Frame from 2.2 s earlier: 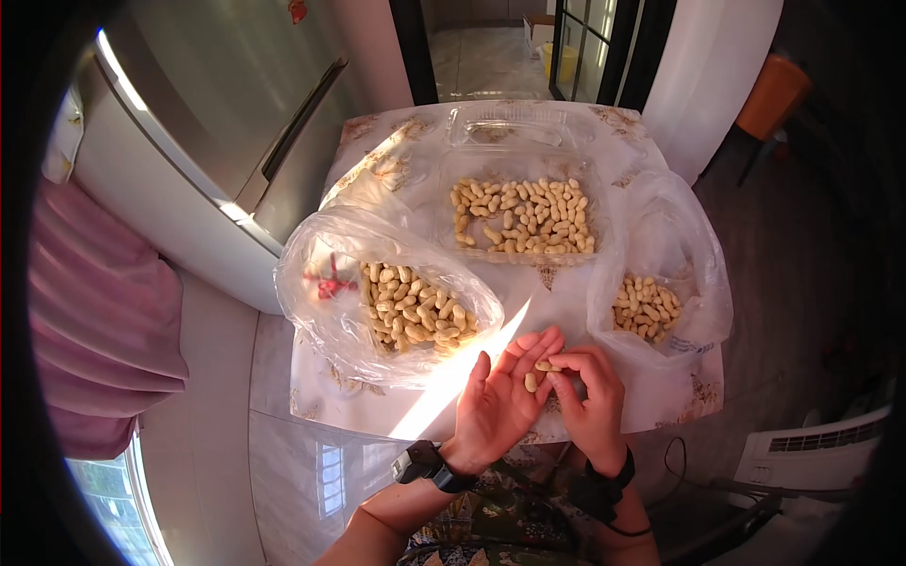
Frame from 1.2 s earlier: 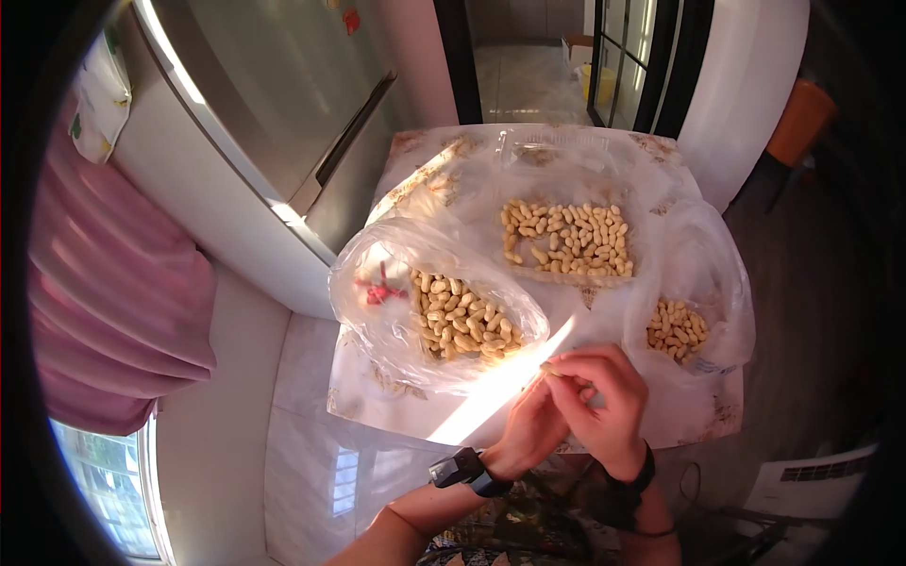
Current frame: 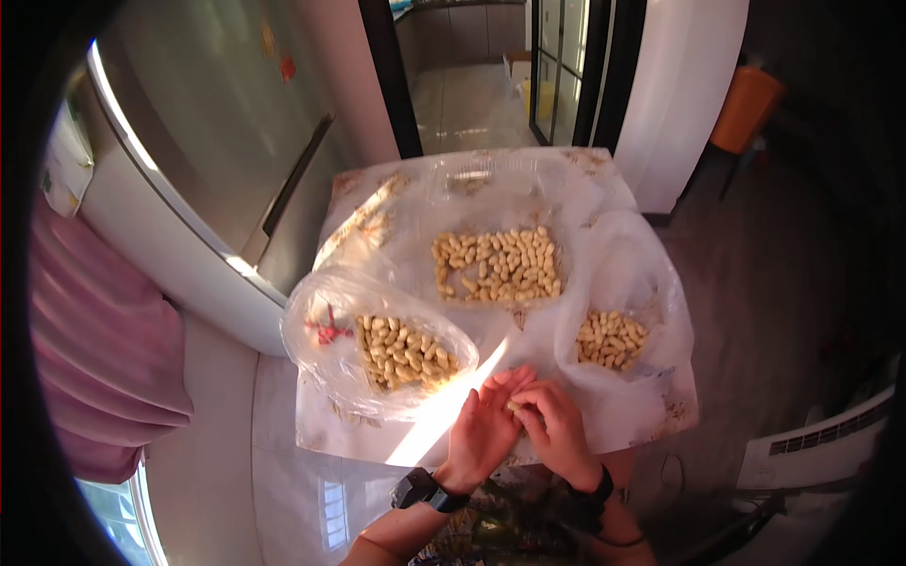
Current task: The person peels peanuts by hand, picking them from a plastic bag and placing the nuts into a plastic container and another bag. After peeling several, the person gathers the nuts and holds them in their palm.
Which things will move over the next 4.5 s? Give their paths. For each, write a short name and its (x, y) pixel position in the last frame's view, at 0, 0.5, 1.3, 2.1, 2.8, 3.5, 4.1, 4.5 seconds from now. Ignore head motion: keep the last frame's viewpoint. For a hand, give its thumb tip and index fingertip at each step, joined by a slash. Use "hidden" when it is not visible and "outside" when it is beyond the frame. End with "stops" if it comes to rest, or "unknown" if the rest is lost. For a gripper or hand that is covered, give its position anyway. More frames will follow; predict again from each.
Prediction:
peanut in shell: (514, 406) (609, 345) hidden hidden hidden hidden hidden hidden
handful of peanuts: (529, 246) (529, 246) (505, 248) (503, 254) (505, 311) (506, 380) stops
left hand: (472, 390)/(511, 374) (479, 386)/(514, 374) (480, 389)/(517, 375) (483, 388)/(517, 375) (490, 382)/(496, 373) (487, 359)/(506, 347) stops
right hand: (520, 410)/(521, 401) (614, 355)/(618, 339) (484, 304)/(494, 240) (495, 264)/(501, 256) (475, 395)/(473, 383) (523, 394)/(532, 382) stops

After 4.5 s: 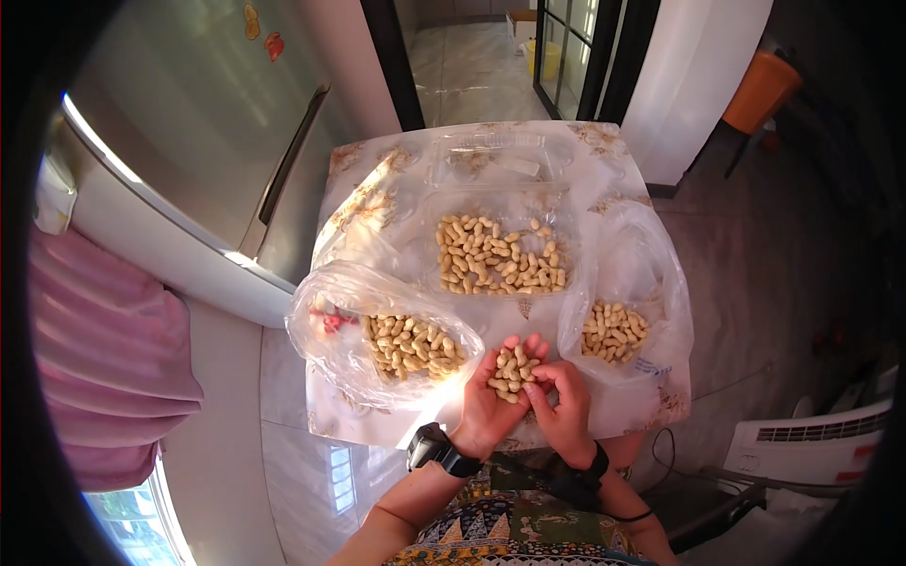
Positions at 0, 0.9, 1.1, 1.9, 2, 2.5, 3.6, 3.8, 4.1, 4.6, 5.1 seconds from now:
right hand: (528, 385)/(537, 374) (530, 393)/(540, 380) (550, 391)/(561, 379) (549, 394)/(557, 380) (532, 395)/(539, 378) (522, 387)/(528, 369) (514, 387)/(520, 381) (527, 410)/(538, 397) (510, 411)/(522, 393) (531, 393)/(535, 381) (538, 388)/(543, 367)

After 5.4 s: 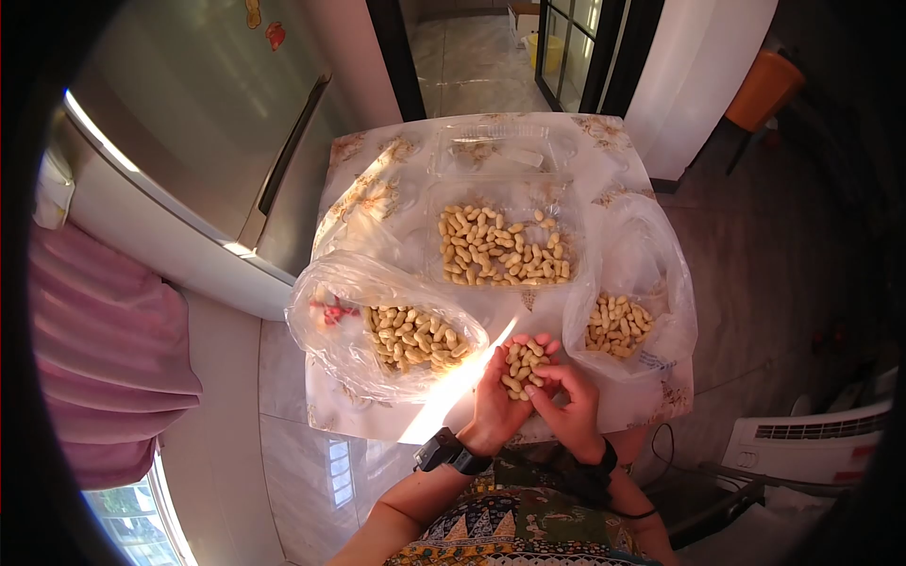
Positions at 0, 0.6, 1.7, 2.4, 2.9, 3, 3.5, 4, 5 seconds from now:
handful of peanuts: (525, 368) (525, 367) (522, 365) (522, 365) (524, 360) (525, 361) (524, 359) (533, 351) (526, 367)
right hand: (533, 387)/(539, 370) (541, 380)/(544, 367) (523, 401)/(534, 392) (522, 399)/(531, 389) (515, 394)/(521, 378) (513, 394)/(518, 378) (517, 389)/(527, 380) (469, 382)/(474, 368) (521, 407)/(534, 395)

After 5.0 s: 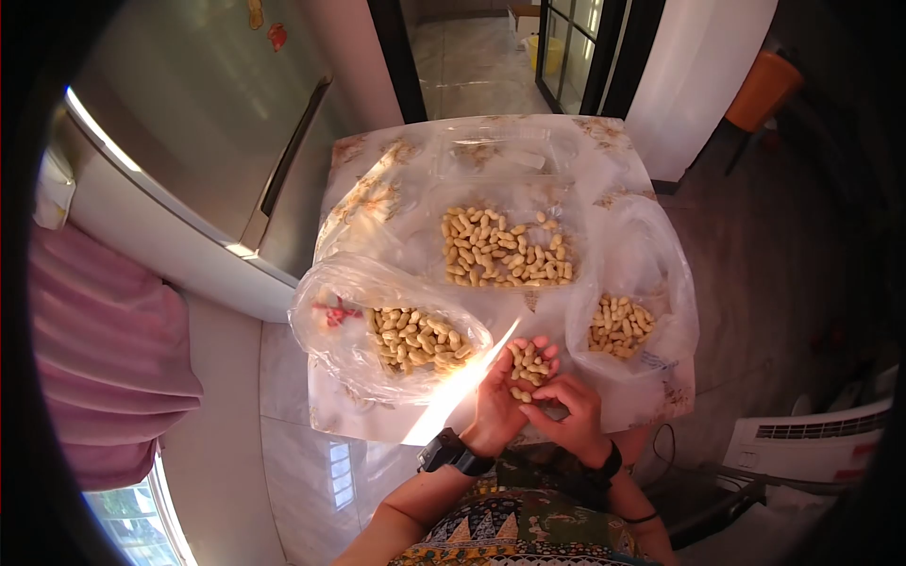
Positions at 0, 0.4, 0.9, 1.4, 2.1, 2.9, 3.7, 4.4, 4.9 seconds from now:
handful of peanuts: (529, 368) (531, 366) (530, 365) (523, 351) (525, 362) (526, 363) (527, 362) (527, 366) (521, 371)
right hand: (525, 407)/(538, 396) (532, 398)/(537, 390) (534, 398)/(539, 392) (512, 371)/(514, 363) (531, 381)/(534, 367) (528, 383)/(532, 368) (542, 383)/(550, 371) stops

